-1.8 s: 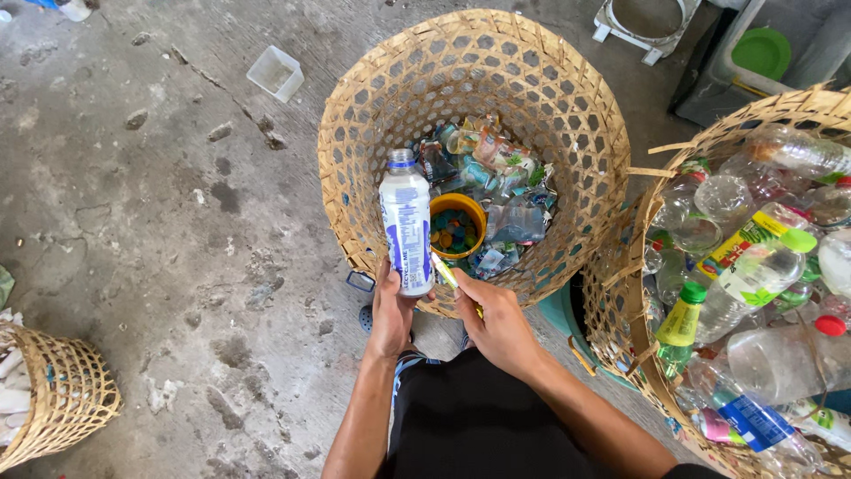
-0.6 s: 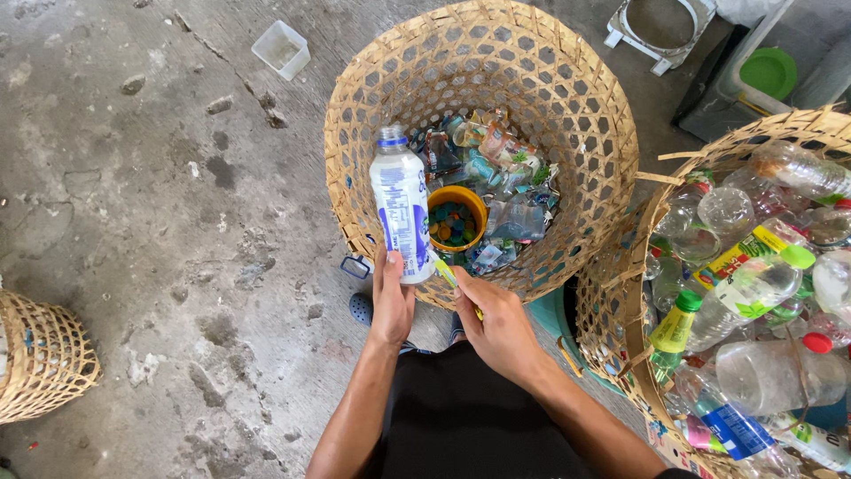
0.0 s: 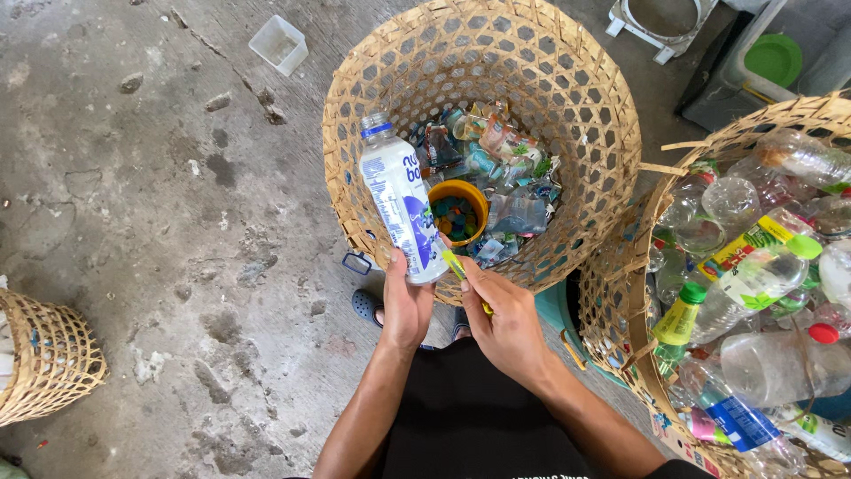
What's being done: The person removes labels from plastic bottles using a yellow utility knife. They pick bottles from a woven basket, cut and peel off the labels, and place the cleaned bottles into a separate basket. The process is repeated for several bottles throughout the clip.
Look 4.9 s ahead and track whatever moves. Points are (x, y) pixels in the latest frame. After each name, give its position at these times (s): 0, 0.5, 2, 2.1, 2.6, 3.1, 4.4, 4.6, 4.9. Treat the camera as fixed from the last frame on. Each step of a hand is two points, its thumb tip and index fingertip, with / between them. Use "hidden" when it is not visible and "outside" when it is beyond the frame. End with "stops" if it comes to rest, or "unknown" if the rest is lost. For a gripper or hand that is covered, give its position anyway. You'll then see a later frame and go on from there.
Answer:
clear plastic bottle with blue neck ring: (400, 200) (398, 199) (316, 162) (322, 157) (340, 146) (353, 149) (356, 163) (371, 166) (415, 192)
yellow utility knife: (461, 274) (460, 273) (573, 251) (559, 252) (533, 270) (532, 271) (514, 287) (528, 272) (530, 271)
white and purple Nutriboost label: (403, 205) (399, 203) (319, 166) (325, 161) (344, 151) (355, 154) (358, 165) (372, 167) (418, 197)
left hand: (393, 250)/(424, 227) (396, 252)/(409, 228) (311, 220)/(364, 196) (316, 215)/(374, 197) (332, 210)/(402, 190) (342, 210)/(413, 197) (348, 223)/(410, 188) (363, 225)/(422, 202) (409, 257)/(459, 228)
right hand: (461, 285)/(456, 255) (462, 288)/(459, 256) (572, 271)/(564, 252) (558, 274)/(551, 254) (523, 276)/(513, 264) (519, 273)/(508, 265) (480, 286)/(477, 286) (503, 271)/(487, 275) (499, 279)/(486, 250)

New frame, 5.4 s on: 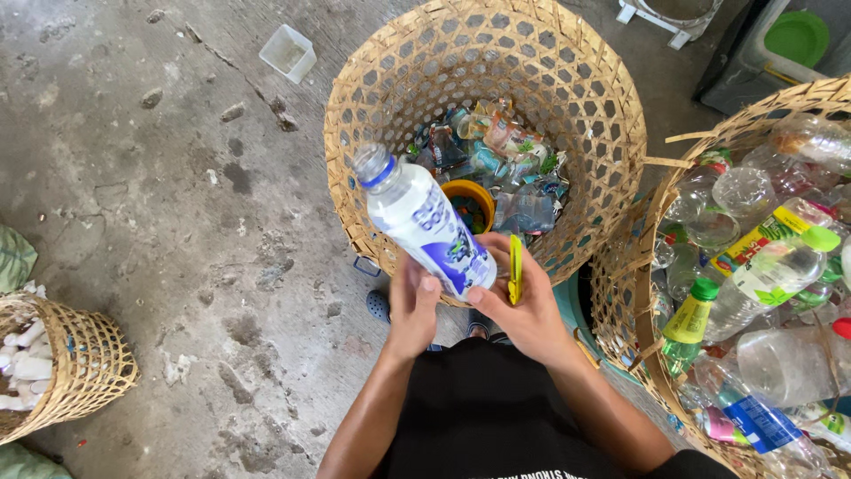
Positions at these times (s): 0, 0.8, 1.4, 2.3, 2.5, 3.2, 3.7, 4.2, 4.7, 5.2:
clear plastic bottle with blue neck ring: (425, 224) (444, 235) (476, 252) (487, 263) (499, 260) (491, 246) (505, 239) (500, 246) (506, 258) (481, 243)
yellow utility knife: (515, 269) (519, 284) (526, 258) (529, 241) (518, 294) (521, 254) (530, 254) (519, 283) (531, 279) (519, 265)
white and purple Nutriboost label: (431, 230) (445, 239) (471, 255) (480, 265) (484, 263) (479, 248) (493, 241) (463, 242) (467, 255) (456, 242)
left hand: (433, 278)/(428, 231) (429, 252)/(434, 232) (461, 264)/(461, 241) (450, 263)/(449, 265) (454, 260)/(454, 262) (457, 252)/(446, 252) (465, 258)/(464, 253) (436, 245)/(451, 241) (454, 256)/(463, 248) (461, 242)/(453, 238)
right hand: (467, 292)/(477, 242) (467, 300)/(499, 260) (477, 272)/(502, 233) (500, 255)/(502, 234) (533, 247)/(508, 241) (479, 265)/(496, 231) (488, 256)/(505, 229) (525, 252)/(499, 245) (530, 264)/(509, 264) (488, 280)/(501, 246)

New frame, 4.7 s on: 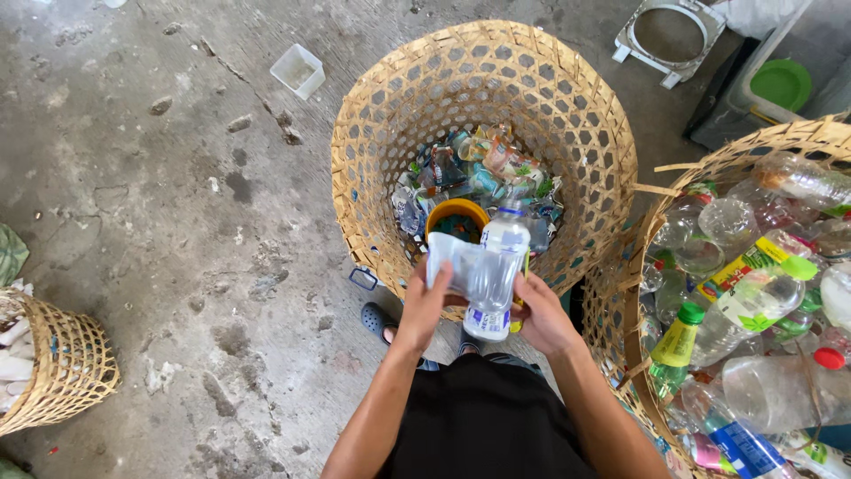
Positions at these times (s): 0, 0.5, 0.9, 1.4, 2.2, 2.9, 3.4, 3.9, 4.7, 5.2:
clear plastic bottle with blue neck ring: (497, 269) (473, 254) (478, 224) (486, 191) (468, 213) (496, 220) (482, 166) (479, 142) (489, 141) (490, 140)
yellow utility knife: (521, 290) (510, 276) (510, 267) (489, 250) (501, 262) (503, 280) (497, 230) (473, 222) (457, 227) (485, 238)
white and purple Nutriboost label: (460, 265) (447, 253) (450, 226) (468, 166) (429, 85) (404, 80) (403, 124) stops
small white and purple label strip: hidden hidden hidden (483, 231) (479, 253) (489, 261) (474, 214) (453, 190) (436, 184) (441, 189)
left hand: (447, 265)/(455, 258) (454, 252)/(446, 248) (444, 227)/(441, 222) (463, 163)/(452, 165) (418, 53)/(414, 57) (385, 62)/(395, 70) (441, 148)/(462, 138) (449, 184)/(476, 163) (443, 170)/(473, 142) (443, 173)/(474, 151)
right hand: (520, 275)/(500, 276) (480, 290)/(493, 257) (487, 266)/(490, 248) (508, 230)/(476, 219) (469, 252)/(487, 248) (491, 258)/(504, 254) (459, 214)/(500, 203) (434, 210)/(478, 186) (427, 214)/(445, 207) (452, 212)/(468, 204)

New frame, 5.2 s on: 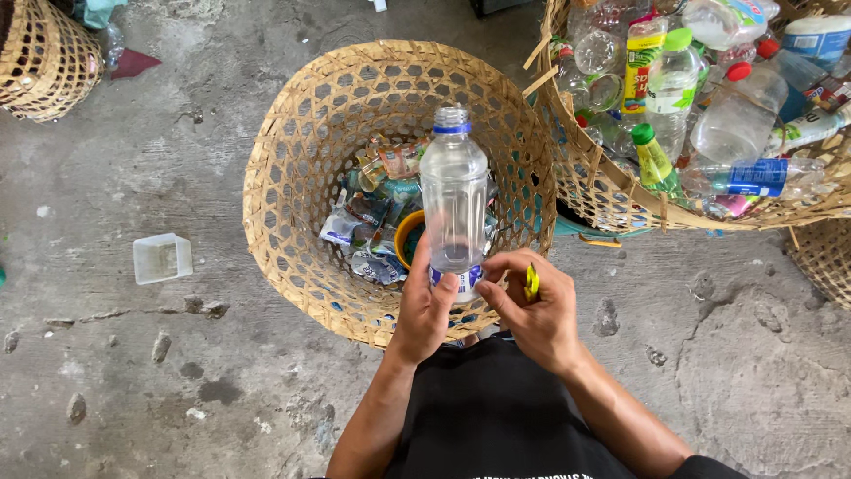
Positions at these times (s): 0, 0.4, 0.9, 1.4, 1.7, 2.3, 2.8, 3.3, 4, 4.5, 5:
clear plastic bottle with blue neck ring: (455, 202) (462, 208) (448, 205) (418, 215) (452, 214) (490, 225) (503, 214) (515, 217) (525, 205) (521, 208) (519, 212)
yellow utility knife: (531, 281) (521, 273) (508, 274) (502, 265) (530, 253) (520, 251) (525, 252) (537, 250) (547, 240) stops
small white and purple label strip: (456, 279) (461, 283) (463, 277) (461, 267) (470, 287) (479, 285) (464, 286) (478, 279) (471, 258) (469, 247) (456, 252)
left hand: (452, 273)/(446, 218) (466, 276)/(444, 219) (468, 275)/(439, 221) (455, 267)/(415, 221) (449, 276)/(434, 218) (484, 291)/(485, 262) (471, 286)/(463, 285) (463, 278)/(464, 270) (496, 294)/(490, 281) (493, 294)/(483, 282) (489, 290)/(472, 272)
right hand: (481, 286)/(487, 267) (483, 275)/(492, 273) (486, 272)/(494, 275) (475, 277)/(479, 285) (496, 264)/(490, 247) (487, 272)/(484, 244) (506, 254)/(489, 245) (519, 247)/(498, 243) (492, 253)/(514, 226) (488, 255)/(515, 230) (501, 252)/(503, 242)

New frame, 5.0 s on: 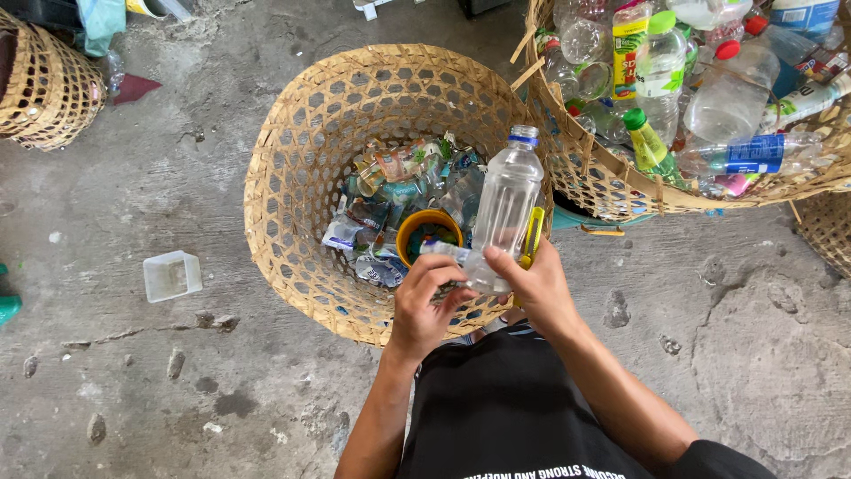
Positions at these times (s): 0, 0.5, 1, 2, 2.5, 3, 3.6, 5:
clear plastic bottle with blue neck ring: (507, 210) (537, 201) (543, 221) (524, 266) (677, 313) (819, 384) outside outside
yellow utility knife: (532, 237) (551, 249) (561, 262) (569, 292) (741, 374) outside outside outside
small white and purple label strip: (445, 254) (433, 294) (343, 217) hidden hidden hidden hidden hidden
left hand: (480, 289)/(462, 273) (418, 253)/(417, 253) (327, 224)/(329, 226) (505, 265)/(494, 225) (652, 293)/(646, 266) (827, 389)/(798, 330) outside outside
right hand: (490, 251)/(494, 241) (537, 235)/(516, 218) (542, 250)/(530, 246) (530, 317)/(547, 270) (689, 375)/(718, 328) (835, 457)/outside outside outside

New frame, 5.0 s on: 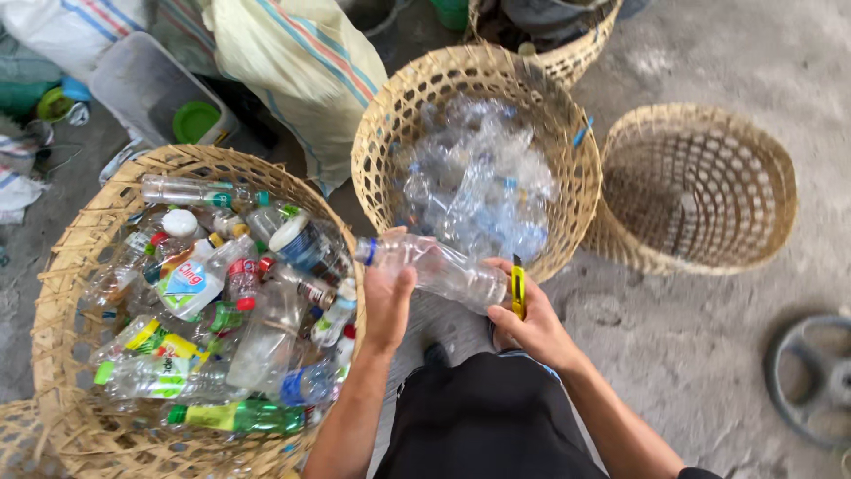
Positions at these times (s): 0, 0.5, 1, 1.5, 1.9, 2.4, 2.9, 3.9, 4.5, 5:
clear plastic bottle with blue neck ring: (436, 270) (475, 210) (481, 214) (479, 216) (496, 229) (494, 219) (483, 213) (473, 223) (473, 223) hidden
yellow utility knife: (517, 287) (558, 201) (548, 183) (537, 186) (543, 200) (544, 201) (532, 201) (540, 194) (525, 211) (479, 273)
left hand: (411, 272)/(406, 230) (452, 190)/(446, 172) (481, 204)/(460, 182) (467, 202)/(455, 186) (510, 209)/(492, 194) (503, 197)/(479, 186) (458, 190)/(464, 204) (441, 254)/(452, 248) (441, 276)/(452, 269) (414, 358)/(419, 344)
right hand: (489, 310)/(484, 264) (531, 225)/(521, 195) (521, 200)/(520, 185) (519, 206)/(514, 199) (518, 222)/(522, 215) (520, 217)/(528, 209) (518, 214)/(532, 204) (527, 207)/(515, 201) (526, 219)/(510, 213) (481, 281)/(467, 280)

